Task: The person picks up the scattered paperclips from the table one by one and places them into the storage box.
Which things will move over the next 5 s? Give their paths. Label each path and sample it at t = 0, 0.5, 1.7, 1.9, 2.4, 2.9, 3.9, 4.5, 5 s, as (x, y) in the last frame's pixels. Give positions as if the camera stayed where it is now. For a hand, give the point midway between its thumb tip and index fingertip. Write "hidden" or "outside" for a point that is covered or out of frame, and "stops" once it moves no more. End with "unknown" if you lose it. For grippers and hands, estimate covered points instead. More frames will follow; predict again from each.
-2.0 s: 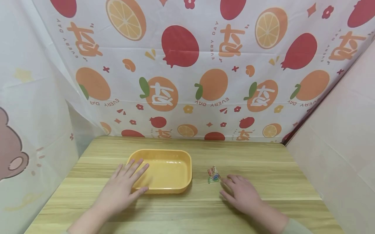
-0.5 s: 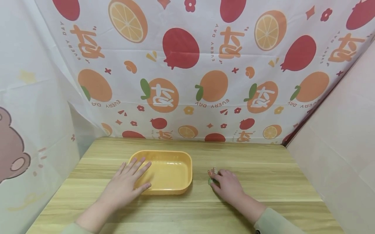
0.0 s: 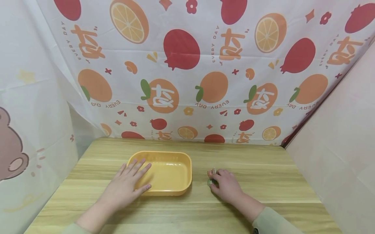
pale pink paperclip: hidden hidden (213, 185) (213, 185) (213, 184) (213, 184) (206, 178) (191, 171) (177, 171)
right hand: (201, 183) (201, 184) (204, 187) (204, 188) (204, 188) (203, 187) (196, 179) (181, 173) (167, 171)

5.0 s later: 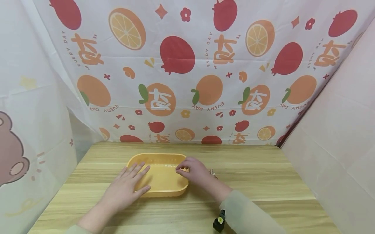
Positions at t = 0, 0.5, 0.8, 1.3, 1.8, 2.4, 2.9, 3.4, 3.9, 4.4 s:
pale pink paperclip: (175, 172) (166, 176) (164, 179) (163, 183) (165, 184) stops
right hand: (166, 172) (157, 177) (155, 179) (154, 183) (154, 180) (162, 167) (189, 164) (207, 173) (205, 179) (205, 179)

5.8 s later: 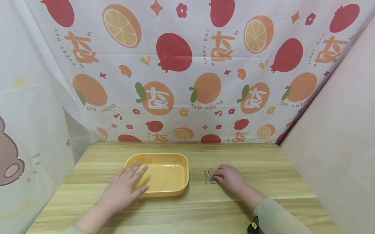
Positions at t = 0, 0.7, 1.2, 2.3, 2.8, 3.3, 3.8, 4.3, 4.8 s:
blue paperclip: (212, 177) (206, 173) (188, 165) (164, 176) (161, 182) stops
right hand: (204, 178) (197, 173) (179, 166) (155, 177) (153, 182) (152, 183) (149, 180) (158, 169) (188, 170)

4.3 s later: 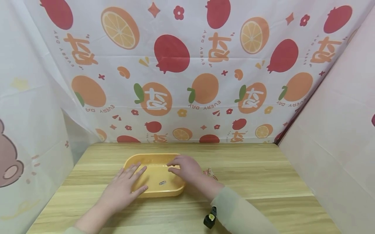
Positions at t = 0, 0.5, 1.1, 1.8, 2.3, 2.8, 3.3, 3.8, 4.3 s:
red striped paperclip: (213, 177) (213, 177) (213, 177) (213, 177) (213, 176) (213, 176) (213, 177) (211, 174) (204, 168)
right hand: (157, 169) (187, 170) (205, 177) (205, 179) (205, 179) (206, 179) (206, 179) (203, 176) (195, 170)

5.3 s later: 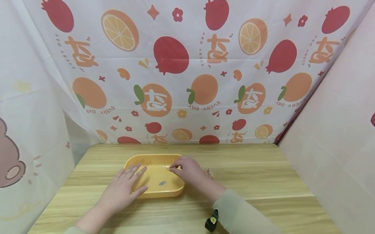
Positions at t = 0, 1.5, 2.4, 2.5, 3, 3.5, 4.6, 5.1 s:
red striped paperclip: (168, 169) (160, 181) stops
right hand: (160, 171) (154, 181) (147, 175) (147, 173) (158, 166) (190, 170) (205, 175) (203, 174)

